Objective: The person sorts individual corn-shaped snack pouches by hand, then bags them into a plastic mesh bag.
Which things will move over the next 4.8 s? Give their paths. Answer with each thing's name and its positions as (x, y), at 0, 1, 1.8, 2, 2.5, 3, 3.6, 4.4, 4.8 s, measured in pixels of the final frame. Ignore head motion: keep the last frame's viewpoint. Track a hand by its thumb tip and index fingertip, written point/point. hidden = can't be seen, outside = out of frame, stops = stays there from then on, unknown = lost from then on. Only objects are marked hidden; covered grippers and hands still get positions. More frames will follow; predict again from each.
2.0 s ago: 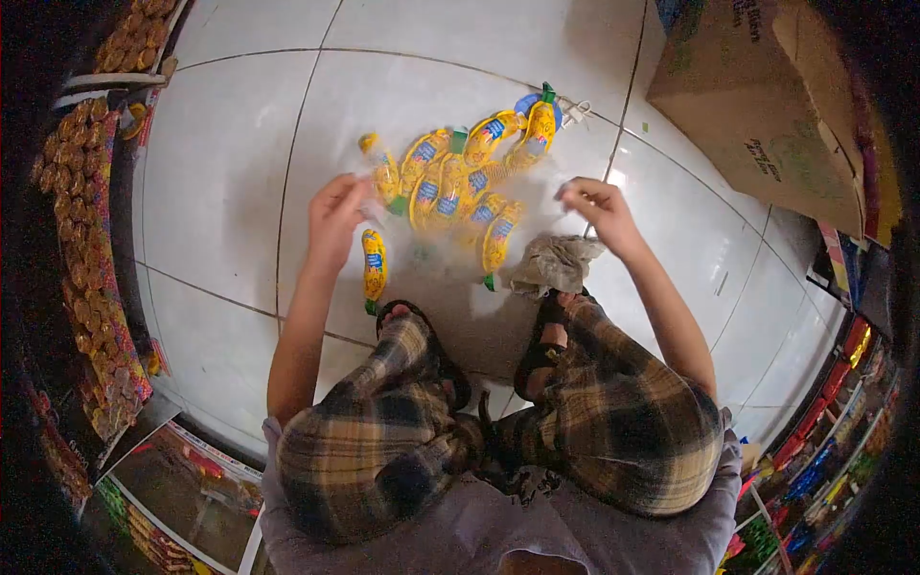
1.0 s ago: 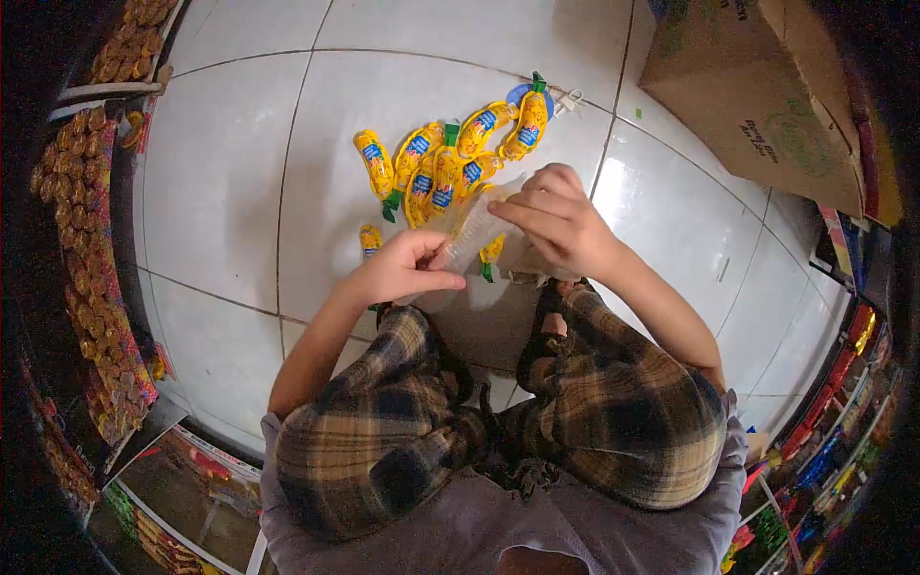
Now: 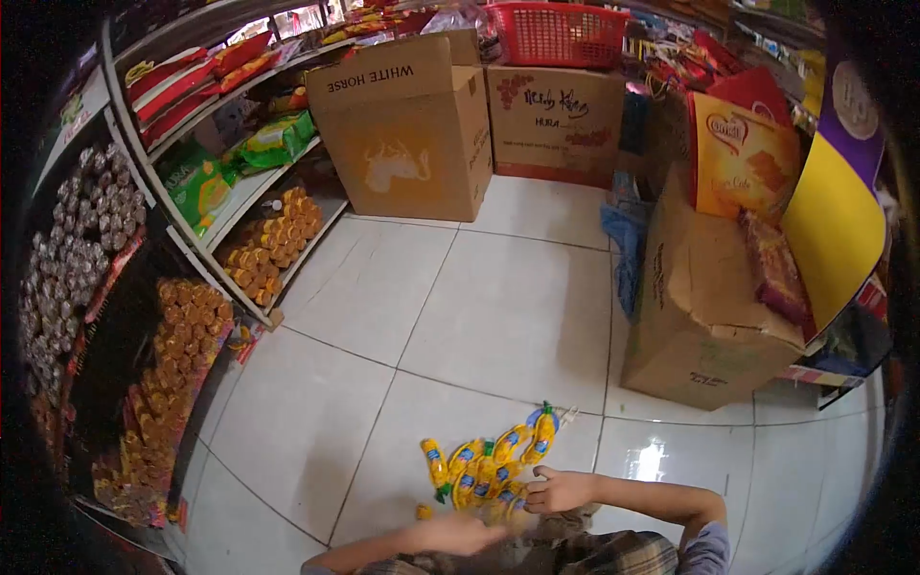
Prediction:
clear plastic mesh bag: (506, 513) (481, 430) (464, 406) (461, 403) (462, 408) (471, 417) (474, 438) (490, 455) (474, 466)
left hand: (483, 541)/(487, 538) (415, 438)/(401, 403) (462, 466)/(465, 452) (475, 459)/(467, 436) (482, 457)/(476, 444) (498, 462)/(494, 459) (507, 473)/(508, 468) (515, 506)/(513, 499) (519, 511)/(520, 507)
right hand: (543, 504)/(533, 504) (560, 420)/(546, 410) (530, 465)/(521, 440) (525, 464)/(518, 438) (513, 483)/(509, 474) (511, 468)/(503, 462) (530, 460)/(520, 454) (536, 455)/(529, 442) (524, 466)/(518, 470)

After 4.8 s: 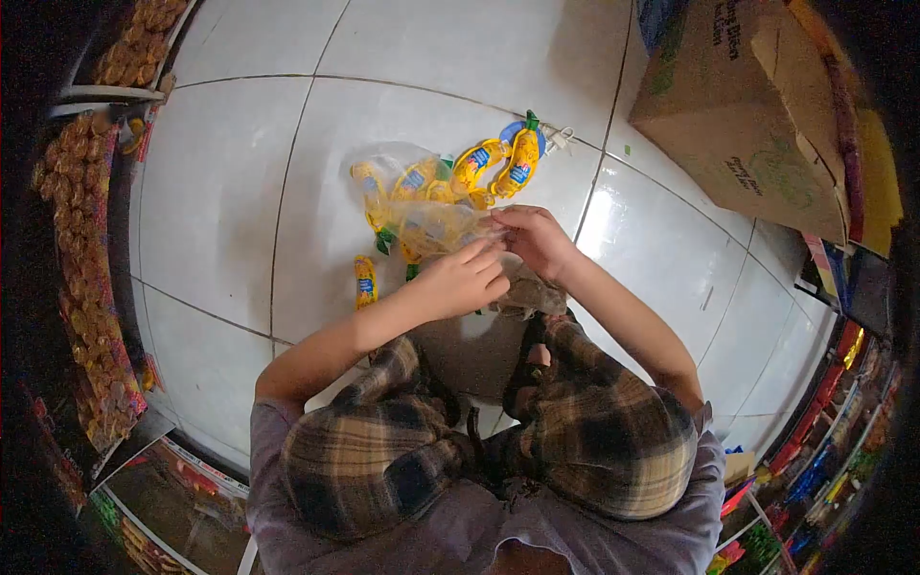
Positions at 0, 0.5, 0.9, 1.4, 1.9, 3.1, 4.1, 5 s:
clear plastic mesh bag: (424, 208) (480, 169) (422, 128) (446, 145) (465, 154) (458, 140) (389, 146) (393, 201)
left hand: (491, 285)/(493, 278) (456, 213)/(444, 153) (359, 209)/(380, 125) (481, 223)/(411, 161) (332, 167)/(329, 152) (434, 227)/(431, 196) (255, 124)/(243, 153) (426, 239)/(413, 245)
right hand: (501, 213)/(491, 217) (472, 271)/(481, 278) (454, 305)/(433, 258) (537, 145)/(483, 143) (638, 154)/(616, 148) (568, 122)/(529, 124) (528, 119)/(492, 129) (550, 187)/(552, 168)

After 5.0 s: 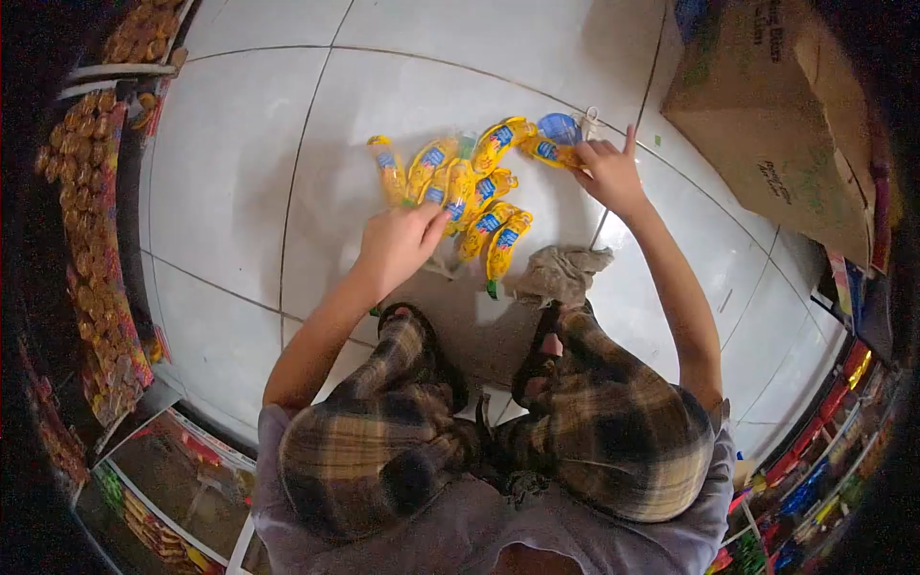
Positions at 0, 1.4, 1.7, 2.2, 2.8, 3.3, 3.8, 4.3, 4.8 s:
clear plastic mesh bag: (410, 180) (496, 244) (499, 246) (485, 238) (227, 198) (341, 201) (389, 218) (405, 226) (456, 270)
yellow corn-shaped snack pouch: (553, 151) (457, 234) (455, 237) (446, 248) (286, 162) (308, 191) (338, 209) (350, 216) (400, 237)
yellow corn-shaped snack pouch: (505, 244) (505, 244) (505, 244) (505, 244) (501, 254) (518, 235) (520, 221) (505, 279) (437, 267)
left hand: (443, 221)/(430, 227) (524, 342)/(536, 329) (527, 336)/(532, 326) (468, 270)/(472, 270) (127, 241)/(150, 242) (371, 232)/(365, 236) (435, 265)/(429, 264) (413, 257)/(409, 257) (507, 334)/(501, 325)
right hand: (577, 173)/(580, 154) (488, 253)/(474, 235) (493, 259)/(475, 236) (630, 289)/(612, 284) (528, 244)/(509, 219) (546, 215)/(543, 200) (514, 275)/(527, 267) (578, 311)/(550, 315) (485, 312)/(465, 298)

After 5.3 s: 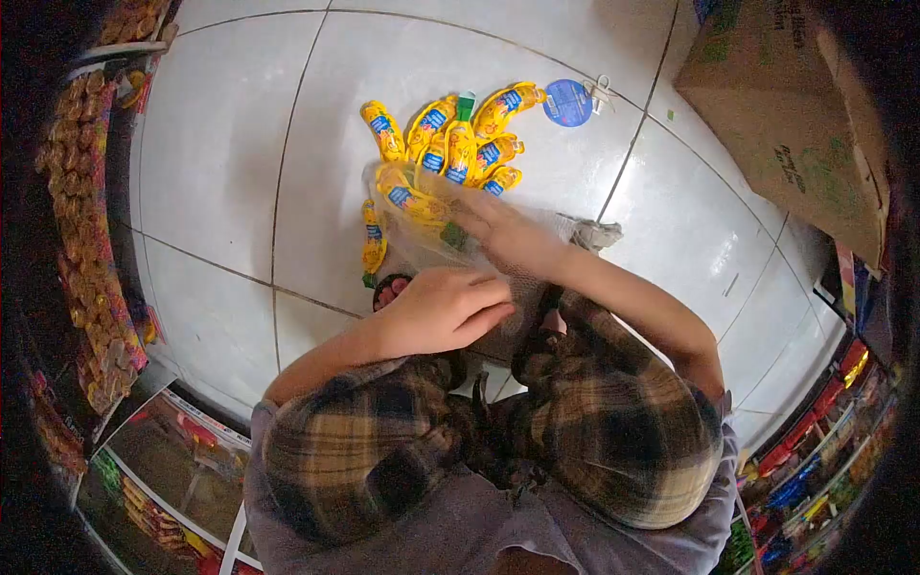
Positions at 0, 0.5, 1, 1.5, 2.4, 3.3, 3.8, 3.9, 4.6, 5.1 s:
clear plastic mesh bag: (460, 234) (469, 248) (482, 245) (484, 243) (462, 239) (466, 236) (473, 247) stops
yellow corn-shaped snack pouch: (497, 183) (497, 183) (540, 169) (545, 160) (504, 246) (430, 190) (419, 194) (417, 192) hidden hidden
left hand: (506, 316)/(499, 304) (424, 251)/(425, 256) (474, 295)/(464, 294) (489, 300)/(476, 299) (472, 296)/(462, 295) (490, 320)/(479, 315) stops
right hand: (476, 230)/(450, 201) (547, 197)/(536, 178) (554, 204)/(541, 181) (527, 202)/(555, 189) (540, 275)/(547, 267) (482, 261)/(457, 210) (523, 166)/(525, 171) (517, 163)/(514, 172) (483, 205)/(484, 200) (472, 211)/(479, 210)

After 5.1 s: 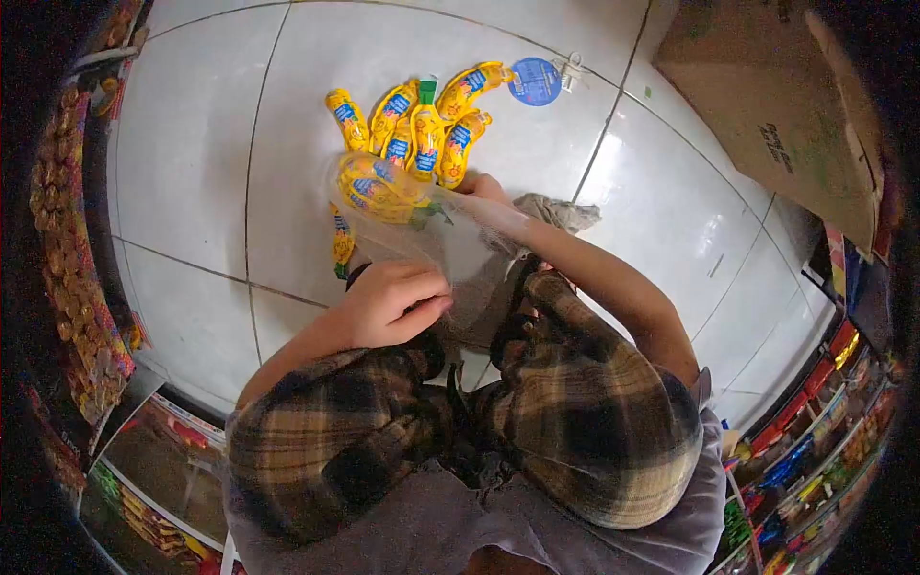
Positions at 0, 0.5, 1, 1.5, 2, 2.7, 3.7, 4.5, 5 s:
clear plastic mesh bag: (434, 230) (437, 240) (420, 238) (399, 235) (391, 234) (395, 231) (401, 238) (385, 235) (392, 234)
yellow corn-shaped snack pouch: (460, 145) (466, 142) (525, 263) (388, 194) (364, 184) hidden hidden hidden hidden
yellow corn-shaped snack pouch: (470, 86) (470, 86) (470, 86) (470, 86) (470, 86) (491, 125) (564, 191) (374, 176) (364, 177)
left hand: (445, 305)/(436, 301) (440, 308)/(432, 305) (446, 298)/(437, 297) (429, 322)/(423, 316) (421, 315)/(413, 311) (418, 313)/(410, 309) (428, 303)/(418, 301) (411, 321)/(402, 315) (416, 316)/(407, 313)
right hand: (438, 196)/(446, 195) (470, 175)/(463, 176) (578, 272)/(555, 264) (418, 264)/(412, 254) (456, 275)/(451, 265) (501, 132)/(497, 102) (572, 217)/(558, 214) (404, 227)/(377, 190) (487, 255)/(478, 244)

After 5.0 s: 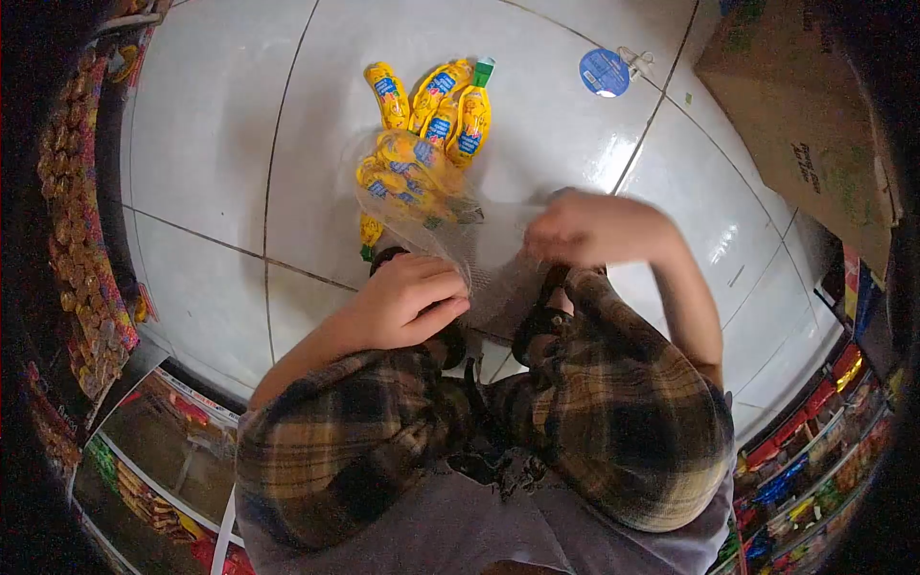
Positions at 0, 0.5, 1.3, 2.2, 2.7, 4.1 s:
clear plastic mesh bag: (443, 216) (432, 215) (441, 219) (421, 219) (434, 226) (416, 204)
yellow corn-shaped snack pouch: (469, 124) (481, 137) (513, 271) (387, 206) (407, 188) hidden
yellow corn-shaped snack pouch: (371, 229) (371, 229) (371, 229) (371, 229) (371, 229) (482, 217)
left hand: (463, 305)/(453, 301) (453, 306)/(443, 303) (470, 299)/(463, 295) (447, 309)/(434, 305) (446, 313)/(440, 303) (489, 257)/(491, 246)
right hand: (539, 246)/(528, 234) (514, 123)/(487, 104) (547, 285)/(543, 273) (428, 237)/(420, 233) (451, 238)/(447, 233) (496, 268)/(490, 222)

